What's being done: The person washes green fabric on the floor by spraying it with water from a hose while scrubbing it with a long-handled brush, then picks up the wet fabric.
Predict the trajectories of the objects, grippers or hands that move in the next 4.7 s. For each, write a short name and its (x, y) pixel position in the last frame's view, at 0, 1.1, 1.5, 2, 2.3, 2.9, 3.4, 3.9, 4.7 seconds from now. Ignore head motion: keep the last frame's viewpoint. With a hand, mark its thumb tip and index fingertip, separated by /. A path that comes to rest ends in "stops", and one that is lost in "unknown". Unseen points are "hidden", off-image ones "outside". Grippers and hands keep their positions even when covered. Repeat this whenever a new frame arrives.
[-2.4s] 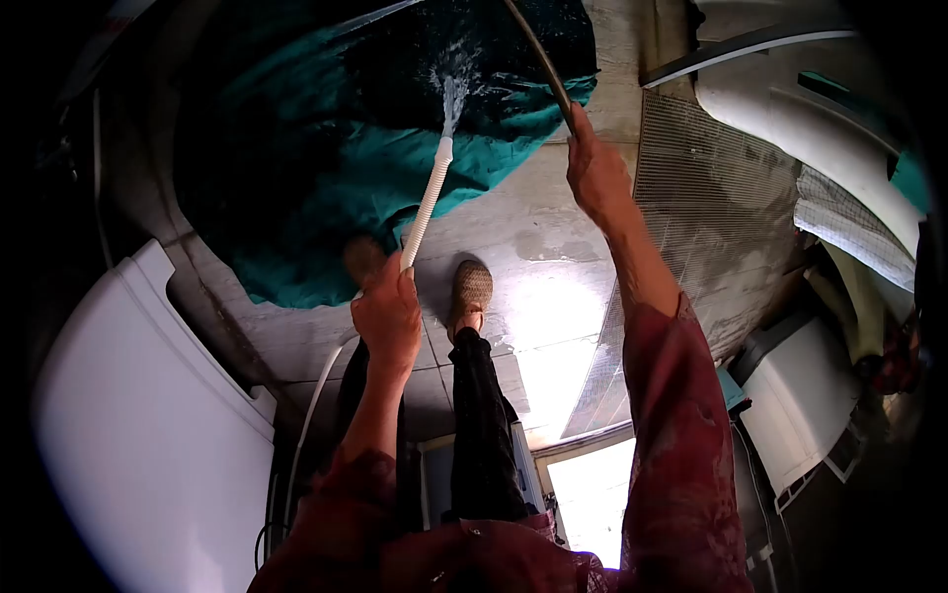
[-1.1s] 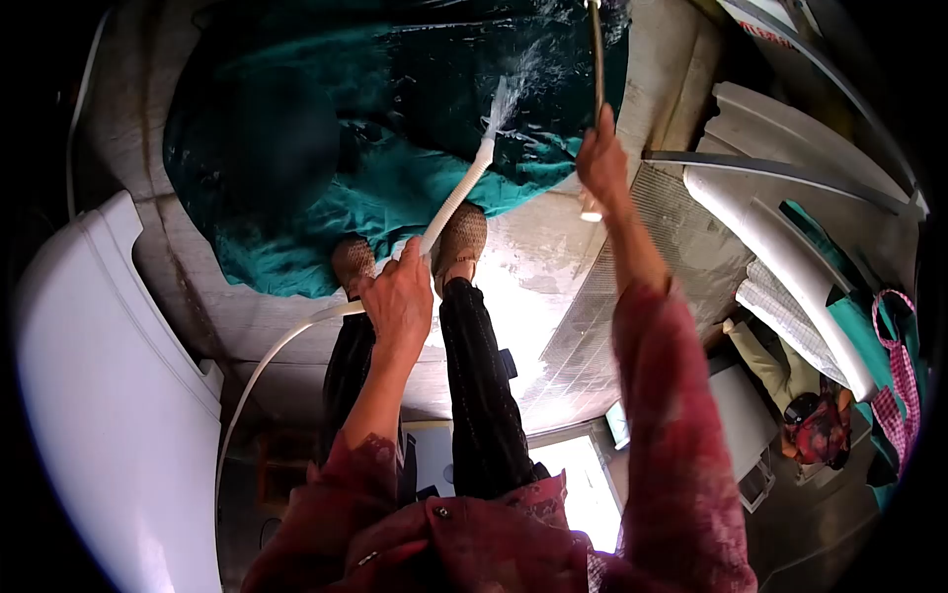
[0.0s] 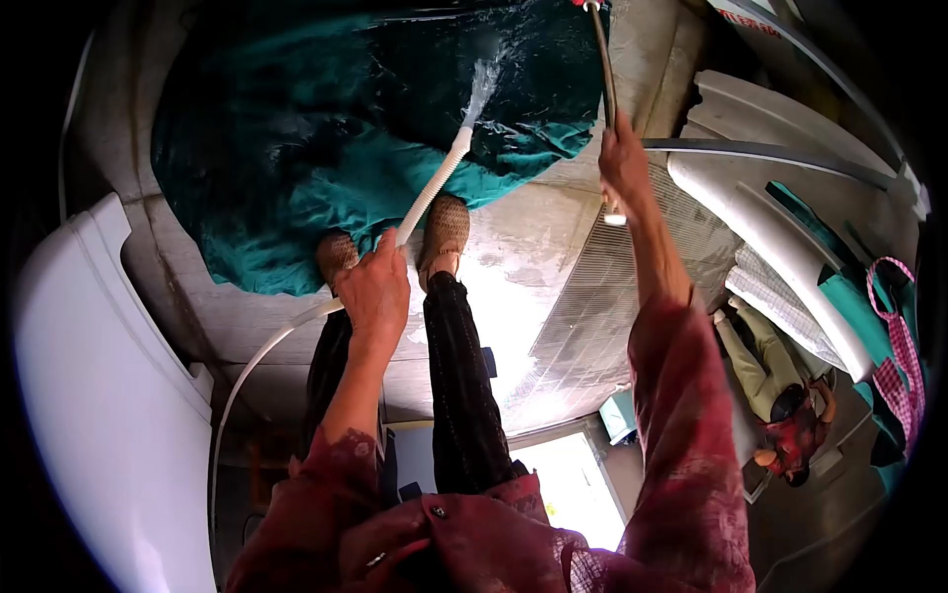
white water hose: (430, 193) (446, 209) (439, 197) (442, 191) (445, 185) (404, 164) (390, 160) (403, 179) (395, 192)
long-handled brush with red head: (609, 92) (553, 187) (572, 144) (583, 101) (559, 106) (520, 12) (575, 156) (550, 70) (540, 131)
left hand: (394, 248)/(387, 230) (413, 258)/(406, 238) (412, 252)/(404, 234) (411, 248)/(405, 230) (412, 250)/(403, 228) (387, 239)/(375, 216) (371, 240)/(364, 221) (376, 246)/(367, 225) (373, 262)/(367, 241)
right hand: (604, 154)/(610, 133) (543, 280)/(561, 244) (569, 204)/(584, 170) (573, 159)/(592, 128) (552, 182)/(572, 147) (538, 93)/(551, 47) (606, 263)/(608, 214) (558, 136)/(572, 101) (497, 191)/(502, 198)

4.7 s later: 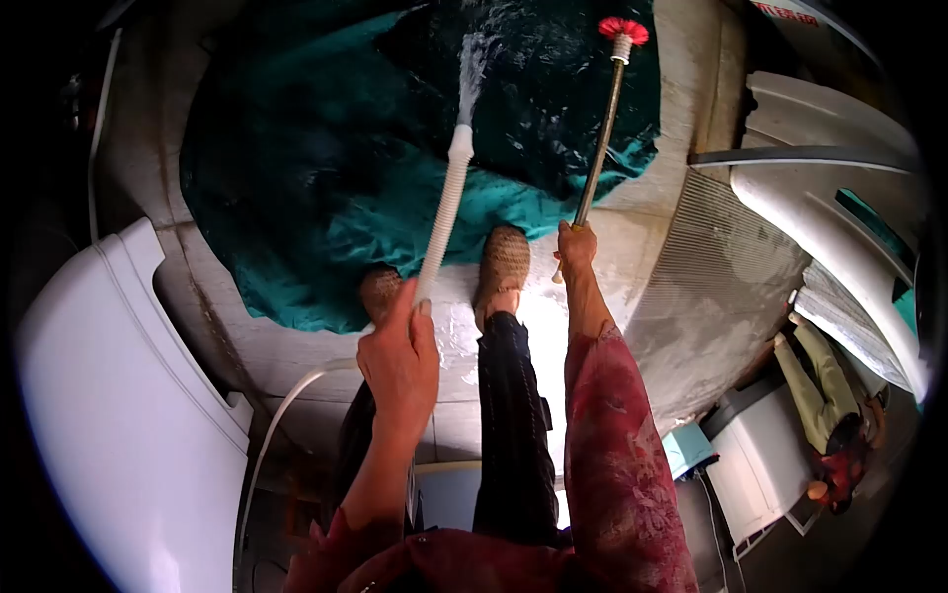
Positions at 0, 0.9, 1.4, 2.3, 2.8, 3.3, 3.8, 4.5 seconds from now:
white water hose: (444, 219) (477, 242) (490, 244) (511, 246) (503, 237) (531, 255) (520, 256) (508, 242)
long-handled brush with red head: (601, 148) (601, 224) (616, 216) (643, 212) (657, 197) (667, 170) (648, 155) (649, 203)
left hand: (420, 304)/(412, 279) (435, 317)/(430, 292) (444, 309)/(442, 289) (470, 299)/(470, 281) (465, 298)/(465, 277) (479, 307)/(481, 289) (483, 311)/(480, 295) (470, 306)/(466, 288)
right hand: (559, 217)/(565, 225) (563, 309)/(575, 310) (611, 311)/(631, 277) (629, 305)/(651, 269) (645, 264)/(662, 232) (657, 239)/(672, 208) (638, 213)/(650, 185) (632, 292)/(654, 260)

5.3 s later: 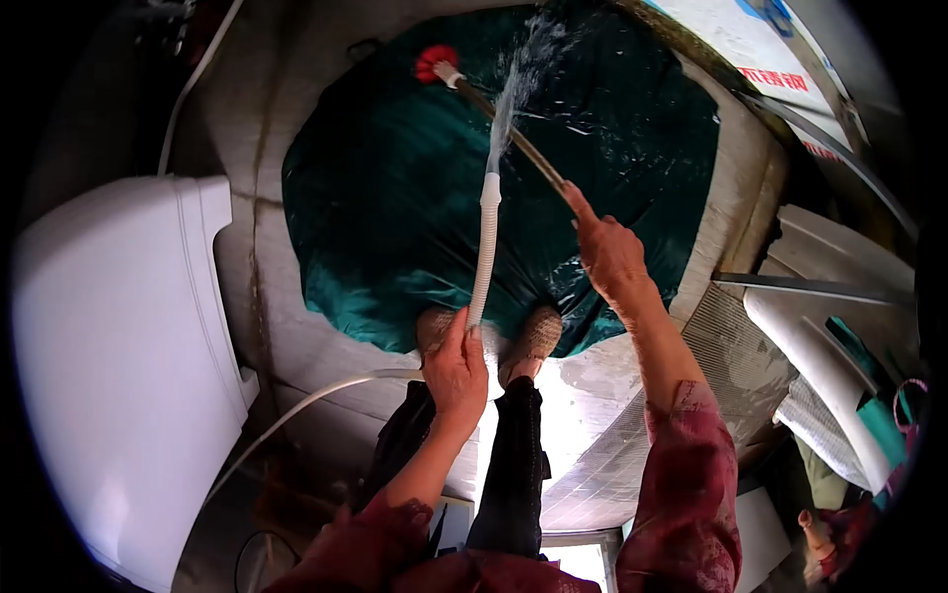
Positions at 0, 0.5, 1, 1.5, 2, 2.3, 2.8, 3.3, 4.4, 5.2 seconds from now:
white water hose: (486, 252) (380, 303) (372, 339) (347, 337) (329, 343) (336, 335) (350, 319) (349, 314) stops
long-handled brush with red head: (524, 145) (565, 250) (441, 267) (394, 251) (352, 274) (397, 293) (406, 221) (468, 254) (456, 274) (326, 182)
left hand: (474, 326)/(467, 305) (401, 362)/(395, 349) (390, 392)/(386, 382) (360, 383)/(365, 374) (349, 385)/(354, 373) (353, 380)/(358, 370) (362, 377)/(358, 366) (360, 372)/(356, 359) (353, 373)/(348, 361) (353, 374)/(346, 357)
right hand: (587, 219)/(583, 181) (631, 379)/(622, 338) (529, 342)/(504, 306) (471, 314)/(451, 277) (410, 316)/(391, 281) (468, 356)/(449, 324) (477, 284)/(459, 244) (546, 336)/(525, 293) (526, 365)/(506, 326) (367, 216)/(358, 185)

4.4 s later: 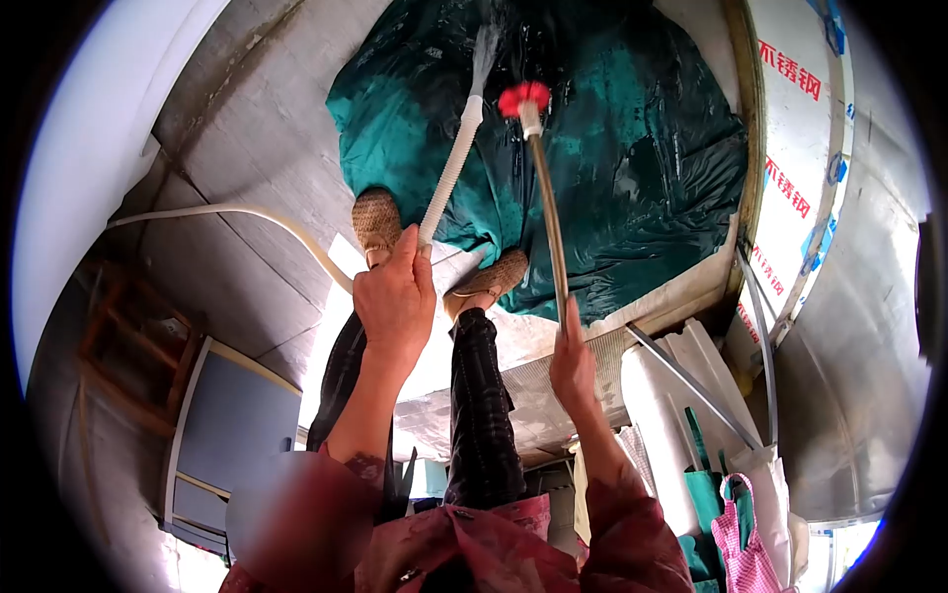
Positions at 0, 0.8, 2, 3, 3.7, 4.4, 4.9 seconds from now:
white water hose: (450, 173) (451, 172) (417, 154) (433, 156) (444, 168) (463, 180) (459, 178)
long-handled brush with red head: (551, 215) (562, 50) (514, 41) (554, 112) (563, 157) (556, 181) (560, 197)
left hand: (422, 250)/(414, 229) (415, 249)/(410, 221) (394, 234)/(385, 215) (403, 234)/(396, 216) (411, 241)/(404, 215) (422, 250)/(417, 226) (422, 246)/(416, 225)
right hand: (561, 327)/(576, 292) (571, 121)/(584, 88) (538, 130)/(547, 89) (564, 214)/(578, 178) (565, 262)/(583, 224) (554, 292)/(577, 255) (566, 294)/(588, 258)

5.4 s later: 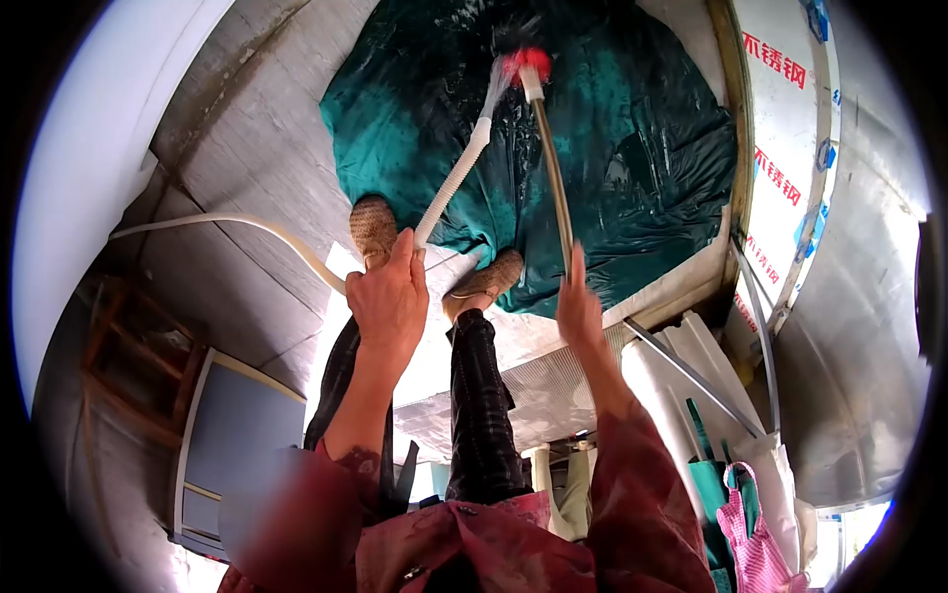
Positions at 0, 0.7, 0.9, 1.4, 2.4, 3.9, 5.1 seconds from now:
white water hose: (450, 184) (441, 175) (442, 173) (443, 178) (424, 177) (429, 170) (459, 188)
long-handled brush with red head: (555, 175) (550, 111) (563, 216) (568, 186) (518, 104) (546, 89) (566, 118)
left hand: (417, 244)/(409, 222) (411, 238)/(403, 218) (411, 249)/(402, 222) (408, 252)/(402, 229) (397, 251)/(388, 233) (401, 253)/(393, 229) (428, 250)/(420, 236)
right hand: (561, 249)/(581, 208) (564, 209)/(582, 172) (568, 315)/(588, 281) (584, 291)/(602, 252) (536, 199)/(552, 158) (558, 184)/(576, 144) (562, 155)/(569, 120)

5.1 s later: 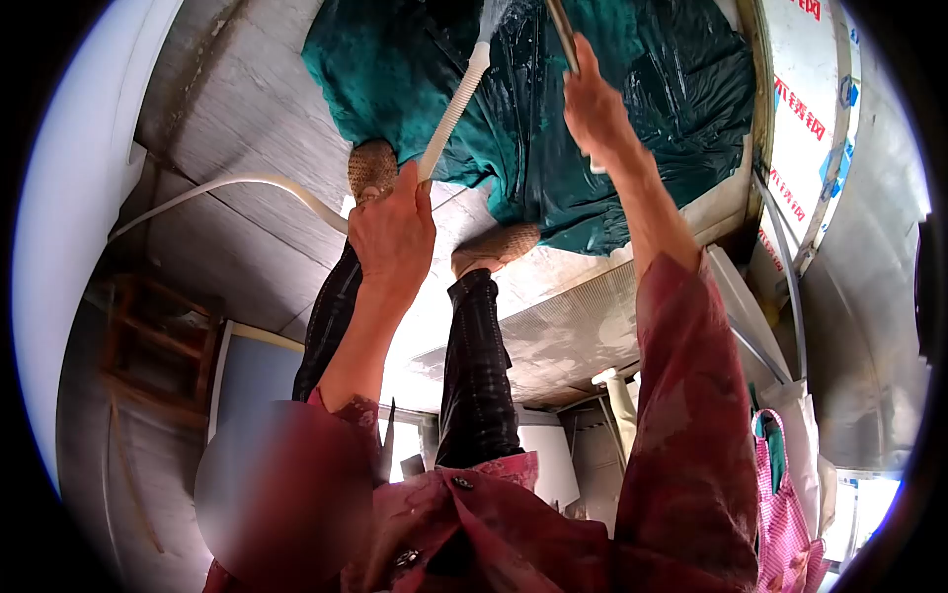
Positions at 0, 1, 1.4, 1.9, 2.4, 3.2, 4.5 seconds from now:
white water hose: (452, 114) (432, 94) (420, 94) (403, 84) (380, 128) (320, 82) (311, 80)
long-handled brush with red head: (564, 37) (556, 48) (602, 103) (469, 169) (451, 118) (395, 162) (464, 0)
left hand: (424, 183)/(415, 169) (405, 183)/(394, 162) (398, 179)/(391, 158) (390, 172)/(380, 151) (352, 212)/(344, 186) (279, 166)/(285, 144) (264, 163)/(267, 141)
right hand: (563, 75)/(567, 38) (571, 153)/(590, 113) (617, 214)/(637, 172) (475, 291)/(488, 262) (453, 236)/(475, 190) (356, 282)/(389, 250) (429, 97)/(464, 64)

